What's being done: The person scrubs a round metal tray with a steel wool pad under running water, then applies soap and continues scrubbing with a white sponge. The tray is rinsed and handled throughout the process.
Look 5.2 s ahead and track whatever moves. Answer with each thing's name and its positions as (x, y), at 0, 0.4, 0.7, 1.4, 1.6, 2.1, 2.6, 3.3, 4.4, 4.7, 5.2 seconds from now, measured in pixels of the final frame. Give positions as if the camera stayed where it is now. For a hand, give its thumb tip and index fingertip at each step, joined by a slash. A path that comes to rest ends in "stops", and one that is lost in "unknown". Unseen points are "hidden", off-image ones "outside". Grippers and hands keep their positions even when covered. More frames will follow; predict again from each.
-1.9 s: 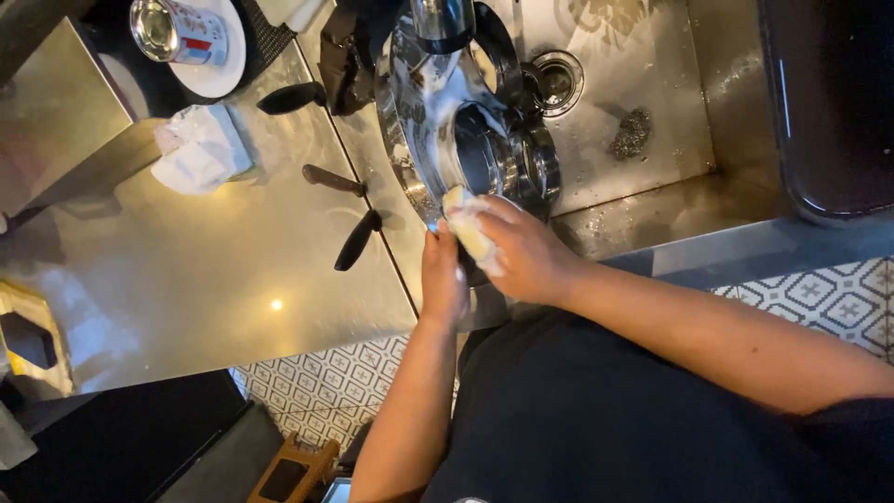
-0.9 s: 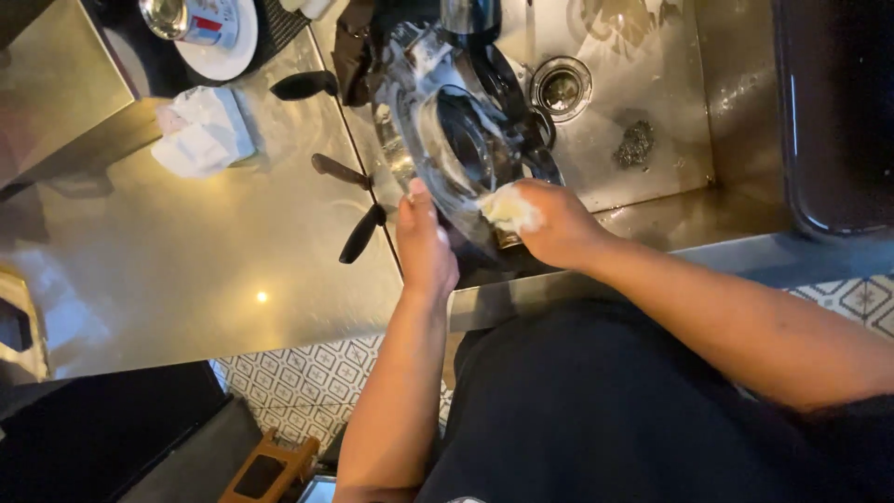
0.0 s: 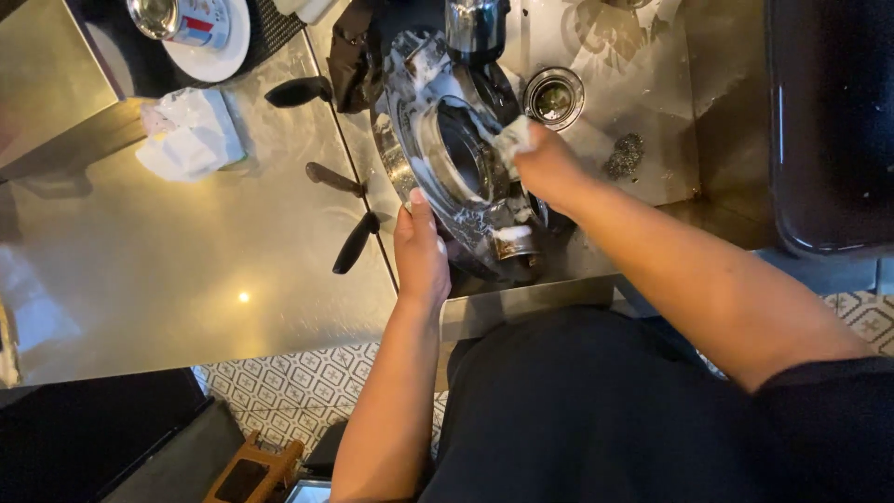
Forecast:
round metal tray with cups: (460, 148) (463, 148) (456, 147) (451, 141) (450, 138) (460, 128) (448, 132) (447, 151) (474, 154) (465, 150) (466, 155)
soapy white-yellow sponge: (514, 141) (485, 106) (521, 178) (508, 130) (506, 145) (521, 136) (500, 160) (512, 224) (498, 256) (490, 260) (497, 243)
left hand: (414, 198)/(435, 202) (421, 201)/(443, 206) (413, 200)/(432, 201) (388, 195)/(407, 189) (385, 191)/(406, 183) (386, 181)/(408, 174) (390, 185)/(413, 183) (450, 247)/(449, 227) (430, 206)/(442, 200) (463, 242)/(442, 222) (469, 259)/(461, 239)
right hand: (503, 163)/(510, 130) (489, 129)/(468, 110) (517, 202)/(514, 165) (523, 158)/(521, 147) (504, 173)/(508, 164) (525, 145)/(521, 135) (497, 180)/(513, 180) (526, 221)/(520, 220) (516, 283)/(505, 260) (494, 303)/(507, 287) (515, 262)/(497, 242)

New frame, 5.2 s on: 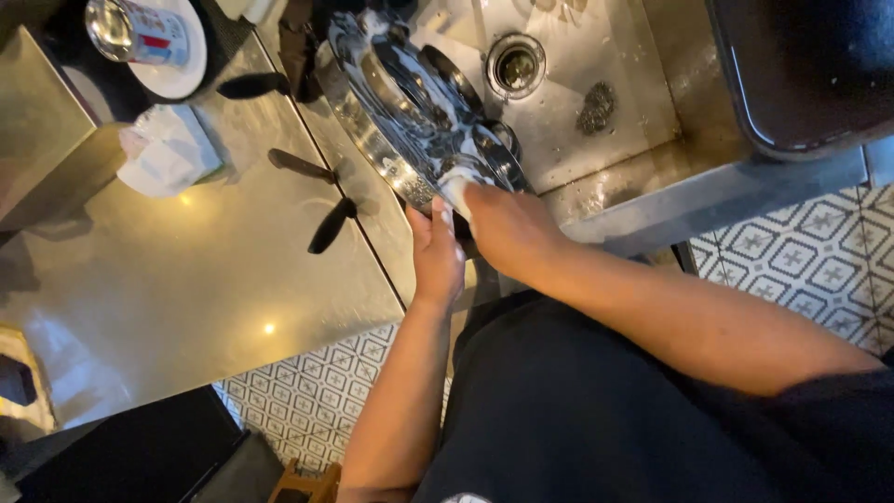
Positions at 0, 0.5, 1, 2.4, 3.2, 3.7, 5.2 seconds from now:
round metal tray with cups: (419, 115) (418, 120) (416, 111) (406, 92) (413, 106) (418, 111) (423, 97)
soapy white-yellow sponge: (460, 193) (452, 195) (461, 196) (439, 166) (465, 200) (492, 210) (507, 191)
left hand: (440, 220)/(431, 202) (433, 218)/(425, 200) (425, 201)/(417, 186) (393, 159)/(395, 143) (373, 159)/(385, 163) (370, 145)/(377, 143) (382, 144)/(399, 138)
right hand: (480, 208)/(460, 193) (427, 241)/(448, 199) (485, 237)/(470, 209) (442, 188)/(419, 162) (470, 224)/(461, 215) (506, 239)/(490, 226) (504, 202)/(496, 187)

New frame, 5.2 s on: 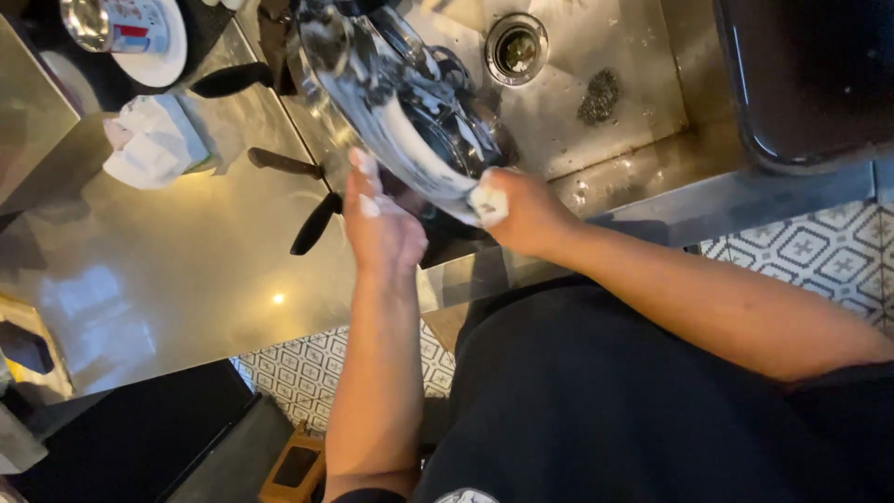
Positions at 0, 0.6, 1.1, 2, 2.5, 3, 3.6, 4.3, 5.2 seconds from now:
round metal tray with cups: (398, 105) (402, 102) (414, 115) (414, 113) (411, 123) (405, 122) (395, 116) (384, 108) (392, 104)
soapy white-yellow sponge: (487, 201) (447, 201) (490, 175) (487, 208) (467, 207) (460, 215) (452, 126) (440, 111) (482, 100)
left hand: (353, 157)/(373, 149) (377, 184)/(400, 174) (371, 200)/(381, 185) (379, 185)/(394, 169) (381, 187)/(401, 180) (374, 181)/(381, 158) (360, 191)/(375, 183) (345, 195)/(361, 184) (346, 195)/(357, 174)
right hand: (483, 213)/(476, 196) (449, 224)/(436, 222) (504, 169)/(499, 145) (496, 249)/(479, 204) (433, 260)/(460, 228) (473, 253)/(460, 218) (444, 138)/(458, 109) (431, 137)/(428, 109) (484, 113)/(496, 103)

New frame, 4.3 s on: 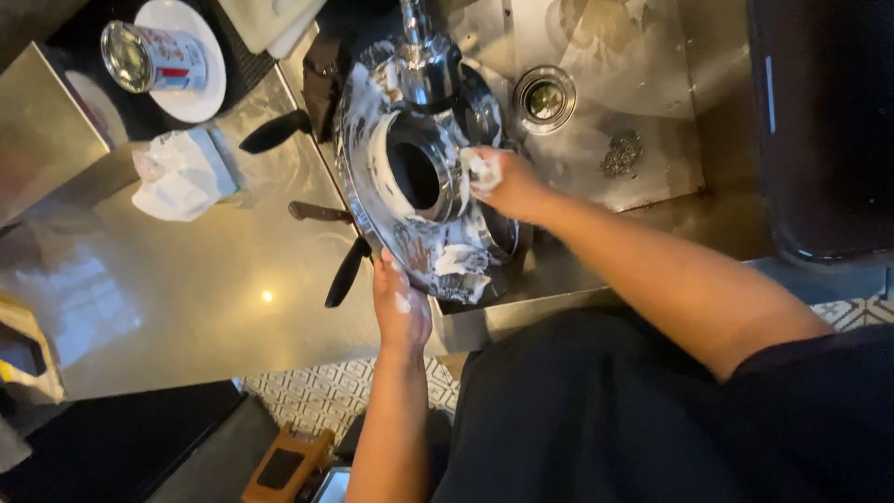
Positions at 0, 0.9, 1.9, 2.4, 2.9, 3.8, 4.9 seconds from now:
soapy white-yellow sponge: (479, 169) (513, 149) (504, 177) (518, 224) (501, 231) (499, 192) (437, 143)
left hand: (384, 252)/(398, 239) (384, 252)/(395, 230) (431, 257)/(415, 267) (420, 239)/(406, 256) (412, 245)/(397, 248) (412, 240)/(400, 262) (424, 237)/(406, 256)
right hand: (468, 194)/(466, 166) (514, 162)/(525, 153) (516, 174)/(520, 161) (526, 245)/(531, 247) (499, 257)/(504, 244) (505, 216)/(507, 205) (443, 150)/(434, 139)

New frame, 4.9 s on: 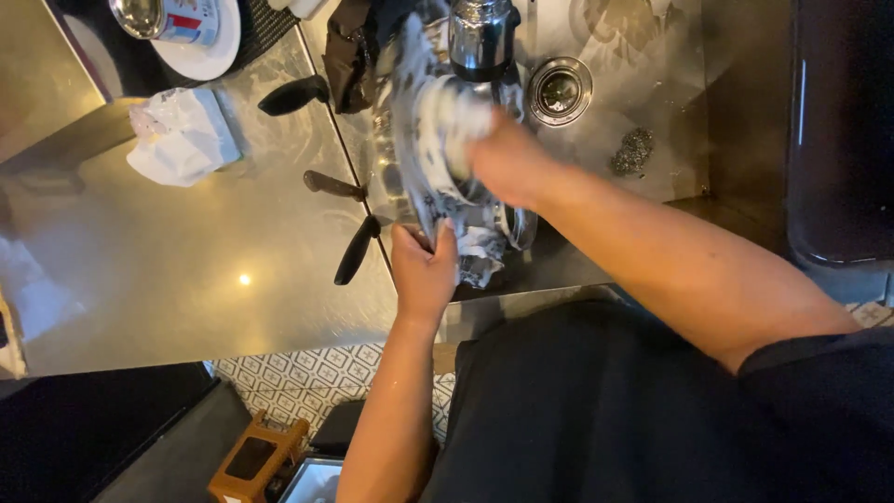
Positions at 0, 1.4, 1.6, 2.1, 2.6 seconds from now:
round metal tray with cups: (450, 147) (473, 157) (462, 147) stops
soapy white-yellow sponge: (468, 129) (521, 116) (541, 66) (518, 95) (521, 131)
left hand: (448, 223)/(426, 242) (465, 234)/(442, 248) (451, 225)/(433, 239) (443, 225)/(427, 240) (431, 213)/(411, 205)
right hand: (475, 136)/(464, 124) (512, 145)/(519, 149) (545, 103)/(557, 43) (505, 98)/(508, 84) (547, 153)/(517, 139)

